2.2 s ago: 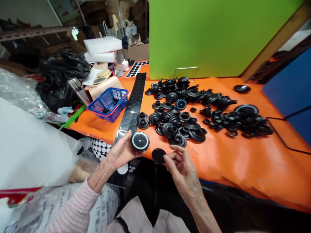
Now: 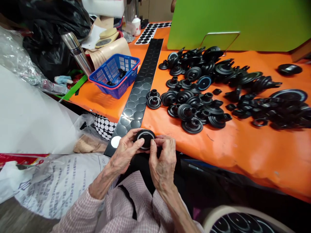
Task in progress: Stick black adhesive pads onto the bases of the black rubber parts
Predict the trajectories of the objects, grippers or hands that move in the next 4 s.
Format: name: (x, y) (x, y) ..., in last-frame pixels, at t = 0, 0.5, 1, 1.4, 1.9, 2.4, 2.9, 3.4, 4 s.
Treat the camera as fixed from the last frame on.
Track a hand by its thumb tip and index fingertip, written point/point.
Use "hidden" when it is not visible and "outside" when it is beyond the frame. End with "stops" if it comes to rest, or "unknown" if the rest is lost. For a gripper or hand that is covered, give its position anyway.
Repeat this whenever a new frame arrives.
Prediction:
long black adhesive pad sheet: (140, 93) (140, 93) (137, 99) (139, 97) (138, 97) (138, 95) stops
black round rubber part: (145, 139) (138, 142) hidden hidden hidden hidden hidden hidden hidden
black round rubber part: (154, 102) (154, 102) (154, 102) (154, 102) (154, 102) (154, 102) (150, 105) (147, 131) (150, 137)
round black adhesive pad: (145, 139) (138, 143) hidden hidden hidden hidden hidden hidden hidden
round black adhesive pad: hidden hidden hidden hidden (134, 127) (148, 130) (168, 142) (162, 140) (151, 138)
left hand: (147, 139)/(145, 132) (141, 133)/(140, 136) (114, 116)/(111, 121) (122, 138)/(126, 136) (118, 139)/(120, 139) (149, 121)/(145, 126) (153, 99)/(153, 99) (142, 125)/(146, 121) (146, 134)/(152, 127)
right hand: (154, 141)/(152, 145) (142, 139)/(141, 141) (131, 146)/(131, 149) (130, 143)/(131, 132) (139, 129)/(135, 133) (154, 129)/(151, 132) (174, 143)/(170, 142) (171, 136)/(169, 141) (160, 136)/(157, 142)

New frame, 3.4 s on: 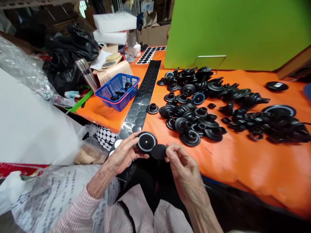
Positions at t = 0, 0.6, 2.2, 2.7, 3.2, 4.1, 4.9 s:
black round rubber part: (146, 142) (149, 149) (123, 82) hidden hidden hidden hidden
black round rubber part: hidden hidden hidden hidden hidden (185, 121) (147, 148)
round black adhesive pad: (159, 152) (149, 150) (121, 80) hidden hidden hidden hidden
round black adhesive pad: hidden hidden hidden (133, 150) (140, 147) (189, 149) (160, 154)
left hand: (141, 138)/(145, 134) (144, 146)/(150, 140) (115, 86)/(114, 85) (126, 154)/(127, 151) (125, 151)/(124, 151) (189, 130)/(194, 125) (148, 151)/(149, 140)
right hand: (167, 148)/(166, 153) (158, 148)/(156, 154) (135, 152)/(138, 152) (135, 158)/(137, 148) (145, 147)/(142, 151) (196, 151)/(192, 153) (167, 153)/(167, 159)

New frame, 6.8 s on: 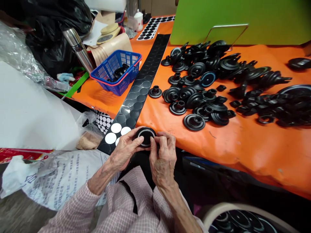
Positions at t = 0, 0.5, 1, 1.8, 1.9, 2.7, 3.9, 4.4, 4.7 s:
black round rubber part: (145, 137) (134, 105) hidden hidden hidden hidden hidden hidden hidden
black round rubber part: (194, 122) (194, 122) (194, 122) (194, 122) (194, 122) (195, 120) (175, 141) stops
round black adhesive pad: (145, 137) (135, 104) hidden hidden hidden hidden hidden hidden hidden
round black adhesive pad: hidden hidden hidden (125, 121) (134, 117) (231, 149) (181, 142) (180, 143) (179, 143)
left hand: (146, 136)/(147, 128) (136, 94)/(136, 91) unknown
right hand: (153, 138)/(150, 141) (148, 125)/(147, 125) (127, 139)/(129, 141) (128, 124)/(127, 122) (140, 120)/(136, 123) (241, 155)/(229, 158) (194, 144)/(188, 148) (191, 145)/(186, 149) (189, 145)/(184, 148)

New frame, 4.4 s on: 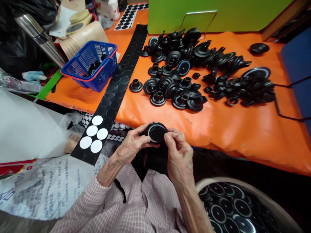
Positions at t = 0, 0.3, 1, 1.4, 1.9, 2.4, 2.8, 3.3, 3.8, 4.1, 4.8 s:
black round rubber part: (156, 133) (156, 133) (151, 134) (141, 136) hidden hidden hidden hidden hidden hidden hidden
black round rubber part: (136, 86) (136, 86) (136, 86) (136, 86) (136, 86) (136, 86) (136, 86) (136, 86) (136, 86) (143, 107) (150, 132)
round black adhesive pad: (157, 133) (156, 134) (151, 134) (138, 135) hidden hidden hidden hidden hidden hidden hidden
round black adhesive pad: hidden hidden hidden hidden hidden hidden (111, 123) (113, 135) (161, 131) (160, 135) (152, 133)
left hand: (155, 138)/(160, 125) (155, 137)/(158, 125) (151, 132)/(149, 126) (137, 130)/(139, 125) (84, 94)/(81, 100) (102, 129)/(101, 128) (102, 130)/(101, 130) (114, 134)/(115, 138) (139, 81)/(140, 74) (138, 100)/(143, 100) (149, 136)/(153, 123)
right hand: (166, 134)/(163, 139) (165, 134)/(162, 138) (160, 135)/(159, 139) (143, 134)/(143, 137) (113, 117)/(117, 119) (109, 130)/(112, 123) (113, 124)/(113, 125) (117, 146)/(113, 134) (167, 130)/(163, 134) (168, 133)/(168, 126) (163, 130)/(159, 136)

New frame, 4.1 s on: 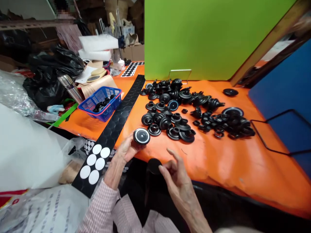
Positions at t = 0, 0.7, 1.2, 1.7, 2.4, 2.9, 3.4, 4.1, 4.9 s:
black round rubber part: (141, 137) (147, 163) (148, 163) (147, 164) (140, 169) hidden hidden hidden hidden
round black adhesive pad: (155, 166) (147, 164) (147, 164) (145, 165) (138, 168) hidden hidden hidden hidden
round black adhesive pad: hidden hidden hidden hidden hidden hidden hidden (120, 146) (167, 167)
left hand: (137, 132)/(141, 132) (144, 168)/(148, 155) (145, 169)/(150, 155) (144, 163)/(149, 155) (134, 162)/(139, 157) (89, 127)/(88, 129) (103, 149)/(106, 149) (89, 149)/(90, 147) (160, 130)/(156, 127)
right hand: (161, 166)/(162, 157) (156, 163)/(154, 168) (154, 164)/(153, 168) (154, 165)/(153, 170) (140, 164)/(143, 165) (113, 160)/(116, 162) (112, 157)/(112, 148) (124, 146)/(121, 151) (174, 167)/(173, 169)

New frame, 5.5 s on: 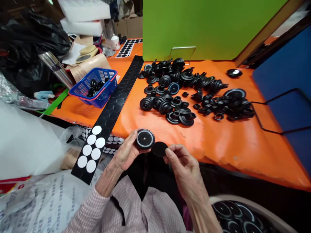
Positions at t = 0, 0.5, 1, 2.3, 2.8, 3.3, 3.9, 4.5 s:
long black adhesive pad sheet: (114, 107) (114, 107) (114, 107) (114, 107) (114, 107) (111, 114) (105, 110) (110, 107)
black round rubber part: (145, 139) (149, 148) (150, 148) (141, 149) (90, 80) hidden hidden hidden
round black adhesive pad: (159, 150) (150, 149) (149, 149) (139, 149) (84, 78) hidden hidden hidden
round black adhesive pad: hidden hidden hidden hidden hidden hidden (120, 131) (151, 137)
left hand: (140, 131)/(144, 131) (147, 153)/(150, 139) (147, 154)/(151, 140) (140, 150)/(141, 142) (77, 80)/(80, 79) unknown
right hand: (166, 149)/(168, 151) (159, 147)/(157, 152) (157, 148)/(155, 153) (148, 150)/(151, 148) (94, 77)/(100, 84) (111, 141)/(110, 137) (123, 132)/(121, 137) (155, 140)/(155, 146)

